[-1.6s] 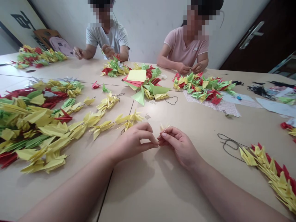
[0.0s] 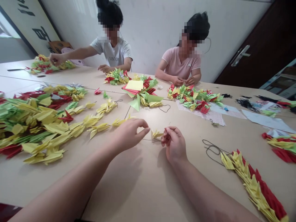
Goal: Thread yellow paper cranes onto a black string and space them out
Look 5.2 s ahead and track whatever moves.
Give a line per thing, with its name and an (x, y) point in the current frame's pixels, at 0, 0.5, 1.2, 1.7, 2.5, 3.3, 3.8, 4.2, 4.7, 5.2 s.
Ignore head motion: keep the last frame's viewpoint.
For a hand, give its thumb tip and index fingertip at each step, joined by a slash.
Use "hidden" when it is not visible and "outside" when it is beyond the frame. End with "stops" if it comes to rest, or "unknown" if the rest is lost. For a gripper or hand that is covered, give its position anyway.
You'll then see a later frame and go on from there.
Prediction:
yellow paper crane: (156, 134) (155, 131) (142, 126) (143, 128) (144, 129) (144, 128) (145, 129) stops
left hand: (150, 128)/(147, 130) (152, 132)/(155, 130) (140, 123)/(135, 127) (142, 125)/(137, 129) (144, 126)/(137, 130) (144, 127)/(139, 131) (144, 127)/(140, 133) (145, 128)/(141, 133) (145, 129)/(141, 134) (145, 131)/(140, 135)
right hand: (167, 128)/(168, 131) (165, 128)/(166, 132) (144, 141)/(144, 144) stops

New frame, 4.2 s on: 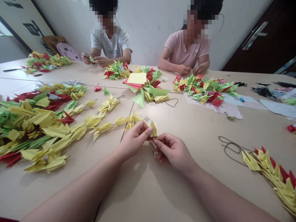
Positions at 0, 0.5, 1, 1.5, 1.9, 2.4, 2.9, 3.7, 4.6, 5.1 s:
yellow paper crane: (153, 128) (153, 130) (153, 130) (153, 131) (154, 131) (154, 131) (154, 130) (153, 130) (150, 126) (147, 124)
left hand: (153, 128)/(149, 134) (154, 129)/(149, 134) (154, 131)/(148, 135) (154, 131)/(149, 135) (154, 131)/(149, 136) (154, 134)/(149, 137) (154, 134)/(149, 137) (154, 132)/(148, 135) (151, 127)/(146, 131) (151, 127)/(144, 128)

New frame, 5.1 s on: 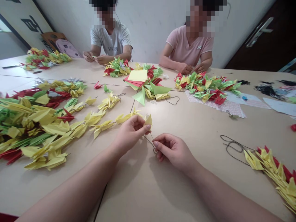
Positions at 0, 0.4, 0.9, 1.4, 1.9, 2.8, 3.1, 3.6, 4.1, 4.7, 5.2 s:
yellow paper crane: (148, 122) (150, 124) (151, 126) (152, 127) (152, 128) (143, 115) (118, 104) (126, 106) (136, 111) (143, 117) (150, 123)
black string with threaded yellow cranes: (127, 117) (128, 117) (128, 117) (129, 117) (129, 118) (117, 120) (133, 123) (154, 124) (162, 128) (156, 127) (162, 127)
left hand: (152, 125)/(145, 126) (152, 127)/(146, 127) (154, 127)/(147, 129) (153, 127)/(148, 130) (157, 135)/(148, 131) (147, 122)/(138, 119) (125, 107)/(117, 107) (132, 112)/(124, 109) (140, 117)/(133, 115) (145, 118)/(143, 121) (152, 121)/(148, 128)
right hand: (153, 143)/(154, 145) (154, 142)/(154, 145) (154, 143)/(154, 146) (154, 142)/(154, 144) (158, 137)/(157, 140) (162, 134)/(161, 137) (179, 122)/(179, 124) (217, 114)/(221, 115) (226, 115)/(232, 117) (178, 124)/(176, 123) (158, 142)/(156, 143)

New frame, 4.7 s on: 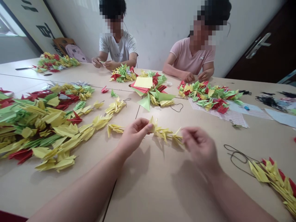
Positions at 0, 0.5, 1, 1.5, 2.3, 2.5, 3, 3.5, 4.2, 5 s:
yellow paper crane: (151, 123) (157, 129) (157, 129) (159, 129) (166, 137) (167, 140) (160, 131) (162, 135) stops
black string with threaded yellow cranes: (163, 133) (169, 134) (168, 133) (169, 133) (161, 130) (161, 130) (168, 131) stops
left hand: (153, 124)/(151, 127) (160, 128)/(155, 134) (160, 128)/(155, 134) (160, 130)/(154, 135) (163, 142)/(164, 145) (164, 144)/(165, 146) (160, 129)/(154, 134) (164, 134)/(157, 138) stops
right hand: (184, 131)/(183, 130) (165, 148)/(163, 149) (164, 146)/(162, 148) (165, 144)/(164, 146) (168, 141)/(166, 142) (169, 141)/(167, 141) (167, 148)/(167, 138) (169, 146)/(169, 143) (174, 143)/(170, 139) (178, 142)/(172, 137)

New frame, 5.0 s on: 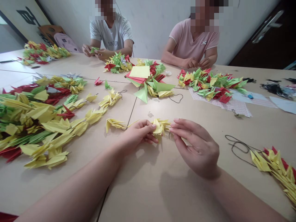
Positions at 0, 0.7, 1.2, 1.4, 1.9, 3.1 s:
yellow paper crane: (158, 128) (159, 130) (160, 131) (160, 130) (161, 132) (162, 133)
left hand: (160, 126)/(152, 130) (162, 128)/(155, 133) (162, 129)/(155, 133) (161, 129)/(155, 133) (162, 130)/(157, 134) (163, 132)/(160, 136)
right hand: (176, 135)/(169, 130) (175, 133)/(170, 132) (174, 132)/(171, 131) (174, 132)/(170, 131) (173, 132)/(169, 132) (170, 134)/(166, 133)

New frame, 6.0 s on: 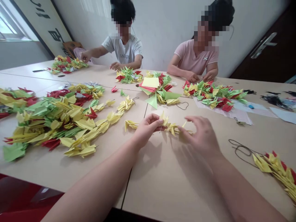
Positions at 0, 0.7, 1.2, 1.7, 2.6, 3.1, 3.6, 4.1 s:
yellow paper crane: (164, 120) (166, 120) (170, 121) stops
black string with threaded yellow cranes: (173, 128) (176, 122) (180, 124) (180, 123) (182, 123) stops
left hand: (165, 119)/(160, 120) (167, 120)/(164, 120) (170, 126)/(169, 122) stops

